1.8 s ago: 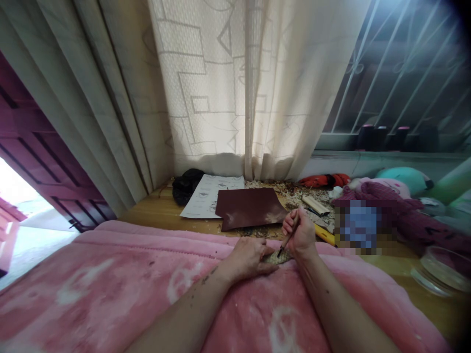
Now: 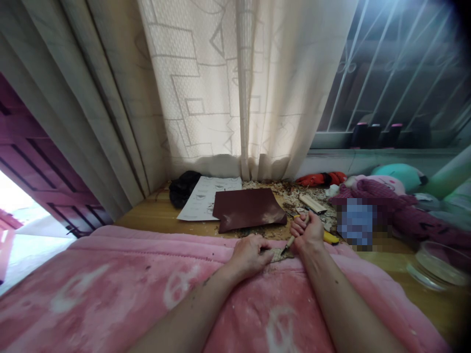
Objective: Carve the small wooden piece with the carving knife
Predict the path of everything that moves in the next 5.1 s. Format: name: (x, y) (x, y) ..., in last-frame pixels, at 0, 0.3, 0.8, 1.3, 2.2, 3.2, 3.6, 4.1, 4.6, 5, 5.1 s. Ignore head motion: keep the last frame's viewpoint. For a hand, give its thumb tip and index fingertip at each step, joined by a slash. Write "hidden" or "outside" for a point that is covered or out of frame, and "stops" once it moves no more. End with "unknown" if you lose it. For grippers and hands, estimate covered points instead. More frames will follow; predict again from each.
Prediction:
wooden-handled carving knife: (293, 238) (291, 237) (289, 238) (286, 238) (283, 239) (275, 239) (276, 240) (281, 245) (274, 241) (278, 241) (279, 242)
left hand: (272, 255)/(274, 254) (277, 269)/(273, 253) (272, 263)/(268, 260) (271, 263)/(267, 261) (269, 261)/(260, 264) (271, 261)/(263, 262) stops
right hand: (307, 211)/(306, 219) (306, 208)/(305, 219) (303, 208)/(301, 219) (301, 207)/(299, 219) (298, 207)/(296, 221) (278, 210)/(281, 225) (279, 205)/(282, 223) (301, 209)/(293, 223) (277, 205)/(279, 223) (290, 205)/(288, 221) (293, 205)/(290, 221)

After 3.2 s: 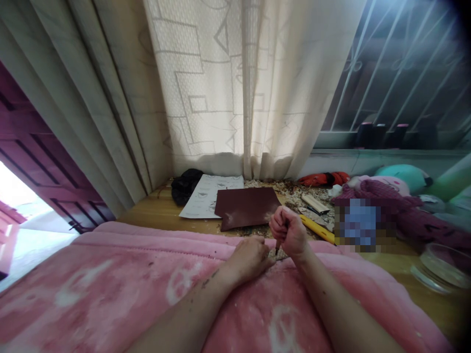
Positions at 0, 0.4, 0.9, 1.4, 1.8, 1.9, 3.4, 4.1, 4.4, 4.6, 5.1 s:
right hand: (282, 209)/(284, 224) (283, 204)/(285, 222) (304, 208)/(296, 222) (281, 204)/(282, 222) (293, 204)/(291, 220) (297, 204)/(293, 220) (308, 210)/(300, 223) (289, 204)/(289, 217) (282, 202)/(284, 221) (278, 204)/(282, 222) (286, 212)/(290, 227)

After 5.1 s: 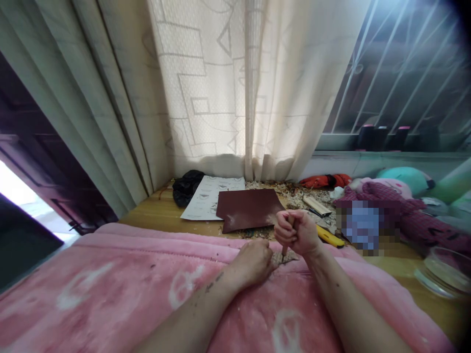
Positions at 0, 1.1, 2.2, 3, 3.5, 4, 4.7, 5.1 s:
right hand: (289, 214)/(294, 230) (312, 204)/(304, 218) (311, 205)/(303, 219) unknown

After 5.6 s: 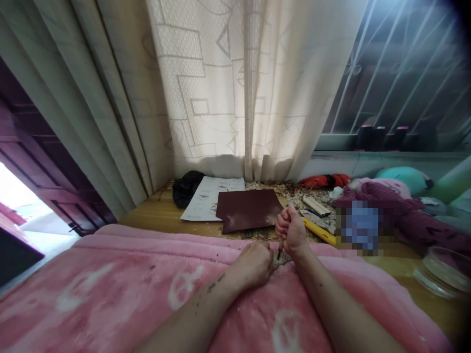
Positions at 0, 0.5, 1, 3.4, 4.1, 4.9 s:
right hand: (291, 203)/(289, 219) (298, 203)/(295, 218) (310, 206)/(299, 219) unknown

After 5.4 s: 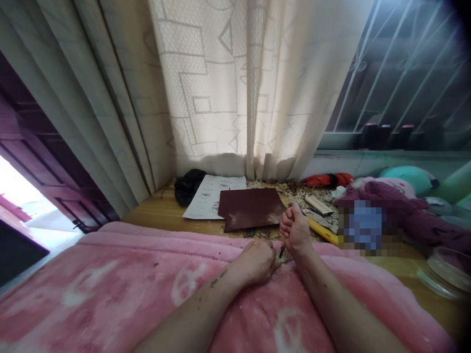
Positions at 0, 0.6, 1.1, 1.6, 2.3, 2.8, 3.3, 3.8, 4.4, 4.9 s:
right hand: (295, 202)/(292, 218) (281, 203)/(284, 220) (303, 207)/(298, 219) (282, 203)/(283, 220) (300, 206)/(295, 218) (289, 202)/(289, 219) (294, 201)/(290, 217) (285, 201)/(283, 218) (282, 203)/(282, 220) (296, 202)/(292, 218)

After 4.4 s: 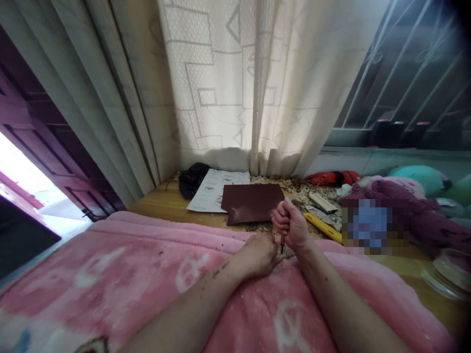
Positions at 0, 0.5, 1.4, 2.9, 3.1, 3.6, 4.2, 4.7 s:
wooden-handled carving knife: (283, 237) (287, 239) (289, 235) (291, 234) (289, 235) (292, 235) stops
right hand: (286, 198)/(286, 215) (300, 198)/(295, 213) (302, 204)/(298, 215) (304, 204)/(304, 215) (299, 202)/(299, 214) (302, 204)/(302, 214) (309, 202)/(306, 213) (303, 200)/(304, 212)

